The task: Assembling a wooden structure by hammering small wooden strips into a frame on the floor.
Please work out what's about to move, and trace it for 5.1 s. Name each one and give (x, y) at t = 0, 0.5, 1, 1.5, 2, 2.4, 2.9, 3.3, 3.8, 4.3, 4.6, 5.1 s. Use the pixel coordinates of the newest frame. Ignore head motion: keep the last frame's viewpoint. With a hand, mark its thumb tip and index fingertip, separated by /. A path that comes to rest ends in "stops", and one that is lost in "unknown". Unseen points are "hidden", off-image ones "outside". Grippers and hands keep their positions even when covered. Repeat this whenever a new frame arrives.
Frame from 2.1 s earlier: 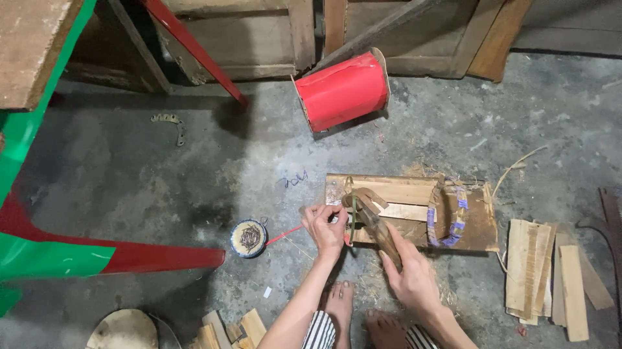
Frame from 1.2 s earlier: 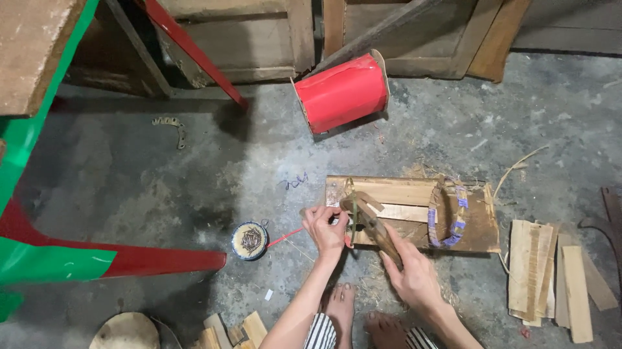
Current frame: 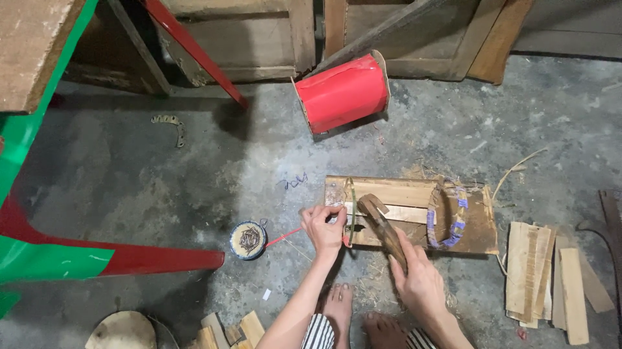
claw hammer: (384, 230) (385, 230) (384, 230) (384, 230) (383, 232) (378, 232) (364, 235) (372, 231) (368, 233) (366, 234) stops
left hand: (345, 211)/(341, 213) (344, 211)/(340, 211) (343, 214)/(339, 217) (343, 213)/(340, 210) (344, 216)/(341, 208) (341, 220)/(335, 210) (339, 215)/(327, 215) (342, 217)/(330, 215) (343, 216)/(337, 215) (343, 217)/(337, 216) (342, 216)/(336, 214) (343, 217)/(337, 219)
right hand: (394, 262)/(401, 229) (393, 262)/(399, 228) (393, 261)/(399, 227) (393, 263)/(400, 228) (385, 264)/(395, 235) (379, 255)/(376, 234) (365, 247)/(361, 252) (374, 247)/(368, 246) (371, 248)/(364, 246) (367, 246)/(363, 249) (367, 247)/(365, 250) (364, 249)/(360, 250)

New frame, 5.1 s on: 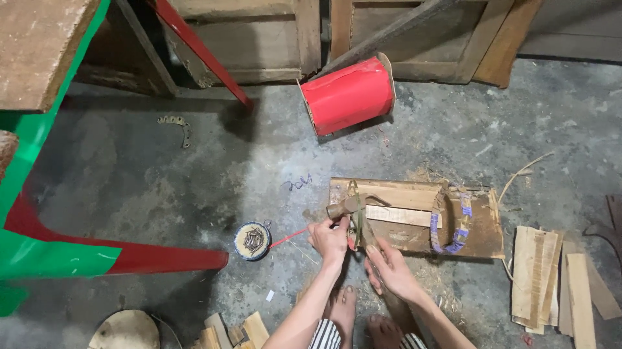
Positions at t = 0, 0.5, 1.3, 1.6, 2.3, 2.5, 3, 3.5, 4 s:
claw hammer: (367, 237) (379, 233) (394, 237) (394, 236) (393, 236) (392, 236) (384, 234) (383, 234) (398, 236)
pale wooden strip: (394, 215) (395, 215) (401, 217) (401, 217) (401, 217) (401, 217) (398, 215) (397, 215) (406, 217)
left hand: (347, 219)/(341, 221) (348, 218)/(344, 213) (352, 217)/(349, 208) stops
right hand: (369, 251)/(364, 252) (383, 246)/(377, 245) (394, 252)/(390, 250) (393, 251)/(391, 252) (393, 252)/(393, 243) (393, 252)/(393, 240) (388, 248)/(384, 251) (386, 248)/(385, 252) (400, 256)/(396, 257)

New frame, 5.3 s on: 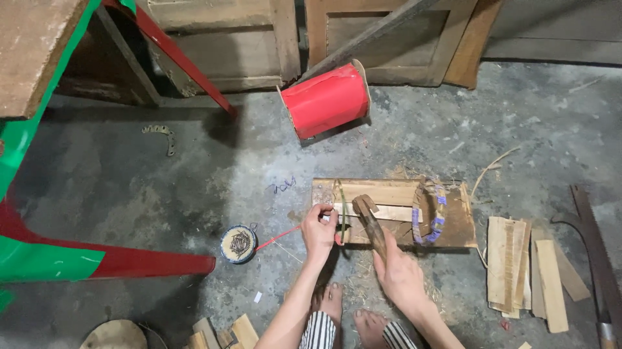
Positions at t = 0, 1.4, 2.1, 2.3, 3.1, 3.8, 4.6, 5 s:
claw hammer: (374, 231) (462, 275) (443, 255) stops
right hand: (377, 256)/(387, 228) (458, 297)/(480, 278) (440, 207)/(438, 199) (441, 203)/(428, 194) (434, 209)/(424, 201) (420, 217)/(423, 204) stops

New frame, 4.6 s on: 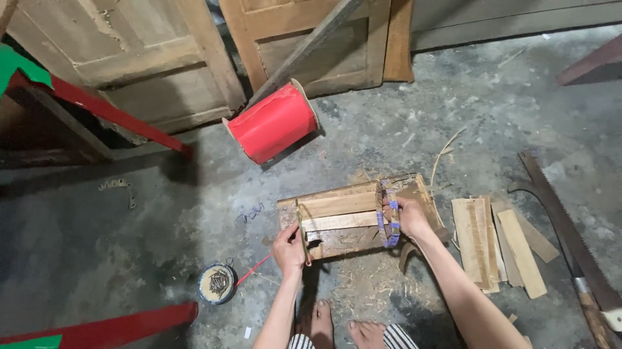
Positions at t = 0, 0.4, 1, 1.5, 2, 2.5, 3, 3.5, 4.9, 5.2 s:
right hand: (384, 217)/(384, 202) (383, 214)/(383, 202) (387, 211)/(386, 211) (399, 213)/(388, 212) (401, 215)/(387, 211) (386, 213)/(389, 209) stops

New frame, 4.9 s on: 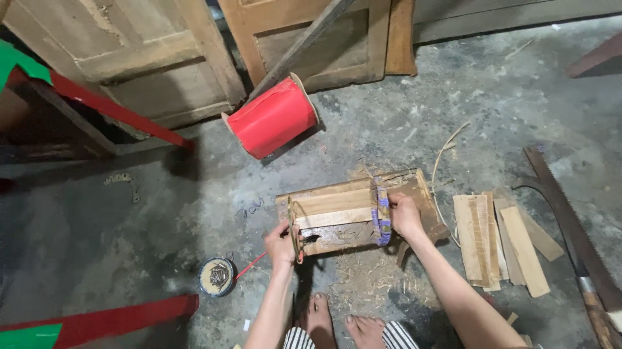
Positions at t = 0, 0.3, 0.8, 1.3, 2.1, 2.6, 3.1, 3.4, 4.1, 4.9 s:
wooden frame with two hoops: (332, 202) (334, 202) (335, 203) (335, 202) (334, 200) (333, 200) (333, 200) (333, 199) (332, 198) (252, 201)
left hand: (295, 228)/(289, 223) (296, 229)/(290, 222) (296, 228)/(292, 220) (296, 234)/(289, 220) (290, 224)/(289, 214) (289, 226)/(287, 211) (286, 211)/(288, 208) (291, 204)/(287, 205) (292, 202)/(290, 198) (217, 228)/(216, 225)

